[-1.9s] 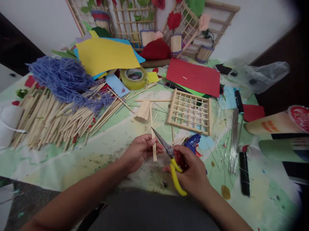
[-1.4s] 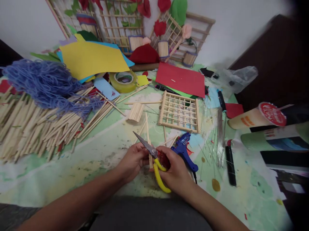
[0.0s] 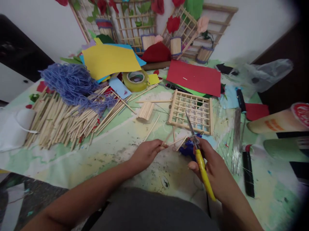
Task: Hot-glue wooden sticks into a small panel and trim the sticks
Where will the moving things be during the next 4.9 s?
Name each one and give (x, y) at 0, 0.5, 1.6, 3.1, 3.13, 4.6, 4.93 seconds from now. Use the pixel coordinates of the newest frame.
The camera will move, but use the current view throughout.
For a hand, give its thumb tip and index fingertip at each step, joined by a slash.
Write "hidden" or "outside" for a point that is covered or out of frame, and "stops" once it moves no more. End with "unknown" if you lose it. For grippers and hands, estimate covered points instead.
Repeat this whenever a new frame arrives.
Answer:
scissors with yellow and red handles: (197, 149) (183, 159) (178, 157) (176, 155) (176, 155) (174, 157) (175, 158)
small bunch of wooden sticks: (167, 140) (158, 138) (165, 142) (165, 138) (165, 138) (169, 138) (169, 139)
left hand: (163, 148)/(167, 148) (163, 146)/(162, 149) (166, 152)/(167, 159) (162, 148)/(160, 147) (162, 148)/(160, 148) (160, 147)/(157, 158) (160, 149)/(157, 159)
right hand: (187, 160)/(189, 141) (176, 171)/(178, 148) (174, 169)/(175, 148) (172, 161)/(175, 142) (171, 162)/(175, 142) (169, 165)/(172, 143) (171, 166)/(172, 145)

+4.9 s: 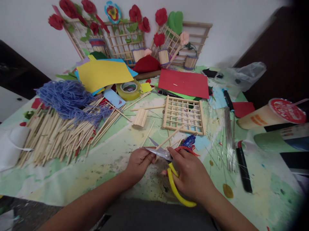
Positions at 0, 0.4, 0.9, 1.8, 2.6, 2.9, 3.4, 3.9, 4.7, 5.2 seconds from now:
scissors with yellow and red handles: (171, 160) (170, 161) (171, 163) (171, 169) (171, 169) (177, 151) (190, 122) (190, 140) stops
small bunch of wooden sticks: (163, 143) (163, 143) (164, 147) (161, 150) (162, 147) (134, 129) (139, 134) (155, 146) (155, 145) (156, 153)
left hand: (155, 153)/(154, 163) (156, 152)/(155, 160) (158, 155)/(153, 166) (157, 160)/(156, 158) (158, 158)/(155, 165) (139, 138)/(142, 136) (145, 139)/(149, 141) (154, 150)/(156, 150) (155, 149)/(156, 149) (155, 151)/(156, 144)
right hand: (167, 170)/(168, 148) (166, 169)/(167, 147) (165, 171)/(169, 148) (164, 174)/(168, 149) (165, 172)/(168, 150) (175, 152)/(177, 132) (187, 110)/(191, 108) (160, 148)/(160, 149) (164, 150)/(154, 140) (157, 150)/(153, 135)

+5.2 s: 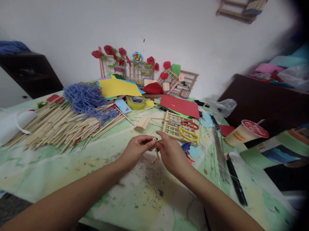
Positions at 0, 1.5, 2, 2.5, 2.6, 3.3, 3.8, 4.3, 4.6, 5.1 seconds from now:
small bunch of wooden sticks: (156, 146) (159, 147) (150, 142) (153, 147) (153, 146) (153, 144) (153, 144) (156, 151) (157, 151) (153, 145)
left hand: (156, 141)/(157, 139) (153, 153)/(163, 142) (156, 141)/(156, 143) (159, 146)/(159, 144) (159, 146)/(159, 144) (160, 146)/(159, 145) (161, 146)/(159, 145) (163, 154)/(164, 153) (163, 151)/(164, 154) (157, 144)/(158, 146)
right hand: (158, 143)/(155, 132) (162, 149)/(161, 157) (173, 134)/(171, 134) (151, 159)/(154, 139) (151, 161)/(154, 138) (149, 157)/(153, 137) (149, 159)/(153, 136) (159, 142)/(159, 145) (159, 142)/(159, 146) (148, 164)/(152, 131)

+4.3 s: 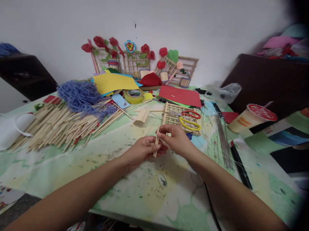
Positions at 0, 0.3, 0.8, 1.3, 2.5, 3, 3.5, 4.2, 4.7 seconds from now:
scissors with yellow and red handles: (186, 117) (186, 117) (186, 117) (186, 117) (187, 120) (186, 119) (184, 122) (176, 132) (175, 133)
small bunch of wooden sticks: (156, 144) (157, 144) (153, 137) (153, 138) (152, 139) (152, 138) (150, 135) (152, 137) (153, 138)
left hand: (163, 145)/(164, 145) (163, 143)/(164, 146) (157, 136)/(158, 138) (160, 136)/(162, 139) (159, 135)/(158, 140) (158, 135)/(157, 139) (155, 131)/(155, 129) (159, 136)/(158, 131) (159, 138)/(159, 135)
right hand: (158, 134)/(158, 137) (159, 134)/(159, 138) (149, 156)/(151, 124) (149, 154)/(150, 126) (182, 121)/(184, 118) (185, 121)/(187, 112) (176, 129)/(177, 110) (169, 147)/(166, 118) (169, 147)/(165, 118)

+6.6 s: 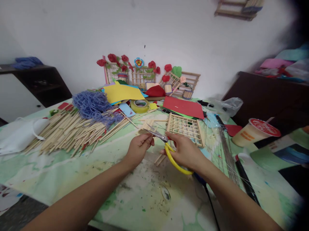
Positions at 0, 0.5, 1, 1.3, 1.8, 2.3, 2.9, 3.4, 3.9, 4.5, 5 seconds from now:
scissors with yellow and red handles: (168, 145) (168, 145) (167, 147) (167, 146) (167, 146) (167, 146) (166, 146) (166, 146) (168, 146) (183, 130) (188, 132)
small bunch of wooden sticks: (149, 134) (149, 135) (149, 136) (149, 134) (149, 135) (148, 135) (148, 135) (148, 135) (149, 135) (150, 139) (160, 147)
left hand: (154, 137)/(153, 146) (153, 137)/(152, 147) (155, 137)/(152, 146) (155, 137)/(154, 142) (154, 137)/(153, 145) (155, 137)/(154, 141) (154, 137)/(153, 144) (155, 137)/(153, 144) (157, 136)/(155, 143) (156, 136)/(158, 140) (162, 147)/(161, 155)
right hand: (162, 150)/(165, 134) (162, 152)/(165, 133) (161, 152)/(164, 138) (161, 152)/(163, 137) (162, 152)/(164, 133) (161, 152)/(163, 136) (160, 152)/(164, 132) (161, 153)/(164, 132) (163, 153)/(165, 132) (183, 132)/(183, 124) (165, 146)/(166, 147)

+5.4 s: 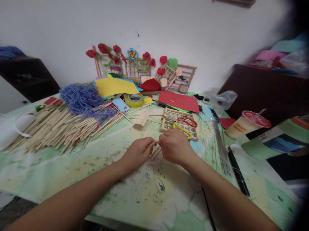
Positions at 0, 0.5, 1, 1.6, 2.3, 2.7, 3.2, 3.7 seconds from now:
small bunch of wooden sticks: (156, 142) (144, 141) (149, 145) (153, 148) (156, 148) (157, 146) (163, 139) (162, 136)
long thin wooden stick: hidden hidden hidden hidden hidden (138, 146) (150, 137) (145, 131)
left hand: (154, 142)/(153, 149) (150, 131)/(152, 133) (151, 133)/(151, 134) (158, 141)/(154, 143) (152, 133)/(151, 139) (124, 125)/(126, 128) (144, 142)/(141, 146) (144, 134)/(145, 133)
right hand: (159, 141)/(163, 146) (175, 128)/(174, 129) (159, 146)/(161, 147) (157, 150)/(159, 156) (159, 148)/(158, 152) (160, 146)/(159, 151) (165, 139)/(166, 144) (162, 139)/(164, 143)

